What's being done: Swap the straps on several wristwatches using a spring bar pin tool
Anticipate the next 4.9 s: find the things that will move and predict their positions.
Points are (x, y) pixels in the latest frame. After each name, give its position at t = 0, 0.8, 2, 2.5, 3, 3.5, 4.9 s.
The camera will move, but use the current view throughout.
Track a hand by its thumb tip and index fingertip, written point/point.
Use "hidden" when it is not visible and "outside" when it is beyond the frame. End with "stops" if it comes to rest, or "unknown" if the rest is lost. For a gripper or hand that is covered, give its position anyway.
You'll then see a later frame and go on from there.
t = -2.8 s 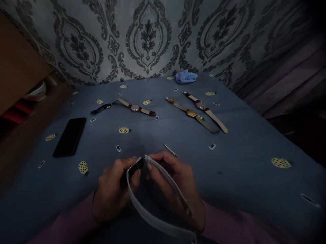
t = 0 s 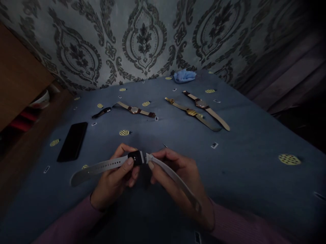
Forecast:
smartwatch with perforated grey strap: (135, 159) (135, 157) (138, 161) (138, 168) (135, 170) (136, 168) (131, 161)
grey strap half with buckle: (176, 178) (176, 176) (170, 181) (166, 189) (172, 184) (169, 179) (156, 154)
left hand: (134, 155)/(135, 154) (134, 155)/(136, 153) (135, 165)/(136, 158) (136, 174)/(140, 165) (136, 174)/(140, 175) (139, 171)/(140, 167) (134, 166)/(137, 160)
right hand: (146, 161)/(147, 164) (147, 162)/(148, 165) (148, 163)/(147, 170) (149, 166)/(145, 172) (146, 172)/(147, 180) (140, 167)/(143, 172) (141, 166)/(142, 156)

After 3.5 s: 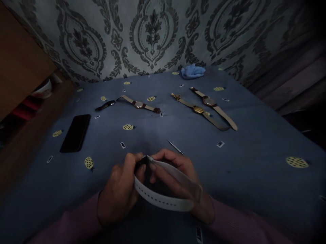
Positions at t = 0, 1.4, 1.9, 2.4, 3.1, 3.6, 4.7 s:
smartwatch with perforated grey strap: (142, 162) (137, 155) (139, 156) (141, 159) (144, 159) (140, 158) (131, 155)
grey strap half with buckle: (177, 175) (164, 150) (166, 146) (157, 147) (150, 149) (155, 147) (160, 147)
left hand: (144, 166)/(146, 161) (141, 160)/(143, 155) (135, 148)/(144, 155) (138, 146)/(141, 170) (137, 146)/(141, 175) (140, 146)/(144, 160) (130, 154)/(133, 156)
right hand: (147, 162)/(149, 166) (148, 160)/(149, 151) (148, 160)/(148, 154) (147, 156)/(149, 159) (145, 156)/(147, 158) (147, 154)/(154, 156) (157, 158)/(160, 156)

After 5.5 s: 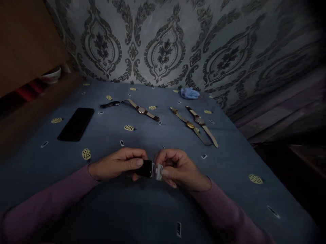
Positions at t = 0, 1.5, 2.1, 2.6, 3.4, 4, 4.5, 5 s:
smartwatch with perforated grey strap: (146, 168) (145, 169) (144, 168) (144, 166) (157, 134) (173, 128) (178, 131) (183, 129)
grey strap half with buckle: (159, 171) (155, 171) (152, 169) (153, 167) (174, 164) (187, 125) (181, 124) (194, 122)
left hand: (147, 161)/(145, 173) (146, 164)/(143, 171) (146, 162)/(145, 169) (147, 162)/(142, 171) (148, 138)/(148, 134) (180, 116)/(176, 114) (183, 111)/(179, 110) (190, 111)/(178, 105)
right hand: (161, 172)/(158, 170) (155, 168)/(156, 169) (151, 167)/(155, 170) (152, 165)/(153, 168) (170, 152)/(166, 145) (189, 131)/(189, 131) (191, 135)/(192, 129) (218, 151)/(224, 144)

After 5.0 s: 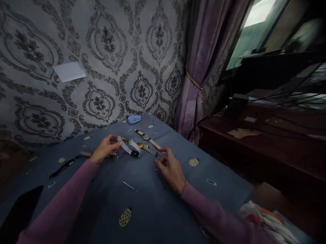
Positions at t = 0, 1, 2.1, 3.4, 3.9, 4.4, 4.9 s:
round watch with dark brown leather strap: (89, 155) (89, 155) (83, 160) (73, 182) (90, 174) (83, 177) (78, 176)
left hand: (124, 142)/(119, 139) (108, 180)/(105, 175) (103, 161)/(102, 155) (91, 178)/(93, 184) (105, 179)/(105, 172) (104, 182)/(105, 167) (101, 182)/(104, 167)
right hand: (156, 160)/(157, 152) (157, 154)/(155, 146) (125, 178)/(127, 183) (111, 186)/(111, 184) (98, 208)/(101, 212) (114, 192)/(107, 193) (127, 183)/(126, 182)

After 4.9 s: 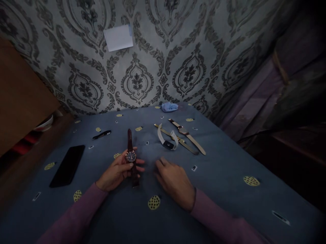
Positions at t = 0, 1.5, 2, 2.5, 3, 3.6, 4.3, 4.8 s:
round watch with dark brown leather strap: (131, 157) (134, 160) (136, 181) (142, 186) (138, 192) (137, 194) (138, 178) (140, 167)
thin metal spring bar tool: hidden (156, 170) (150, 177) hidden hidden hidden hidden hidden
left hand: (136, 163)/(136, 149) (141, 163)/(136, 161) (143, 181)/(143, 177) (147, 193)/(150, 191) (145, 189)/(143, 199) (143, 195)/(142, 202) (130, 188)/(139, 181) (122, 179)/(129, 159)
right hand: (157, 172)/(156, 170) (147, 167)/(147, 166) (146, 171)/(143, 173) (147, 169)/(150, 177) (143, 177)/(151, 183) (143, 179)/(149, 187) (149, 166)/(153, 173) (152, 162)/(152, 172)

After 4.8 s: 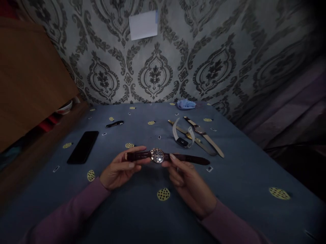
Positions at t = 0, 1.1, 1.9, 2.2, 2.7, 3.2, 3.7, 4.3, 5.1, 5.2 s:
round watch with dark brown leather strap: (157, 156) (127, 152) (135, 159) (136, 160) (136, 161) (137, 161) (150, 177) (151, 179) (145, 173) (144, 171)
thin metal spring bar tool: hidden (170, 161) (174, 161) (175, 157) (178, 156) (173, 155) (169, 167) (166, 167) (160, 168) (159, 169)
left hand: (137, 165)/(144, 148) (127, 149)/(128, 148) (135, 154)/(135, 154) (138, 155)/(137, 157) (138, 156)/(137, 156) (139, 156)/(140, 155) (153, 170)/(155, 173) (156, 176)/(156, 179) (151, 177)/(149, 168) (151, 177)/(148, 166)
right hand: (170, 153)/(167, 164) (167, 157)/(161, 150) (171, 154)/(170, 156) (173, 156)/(173, 159) (177, 154)/(178, 161) (174, 156)/(170, 152) (170, 157)/(172, 158) (164, 161)/(170, 166) (160, 168)/(159, 177) (161, 168)/(159, 176)

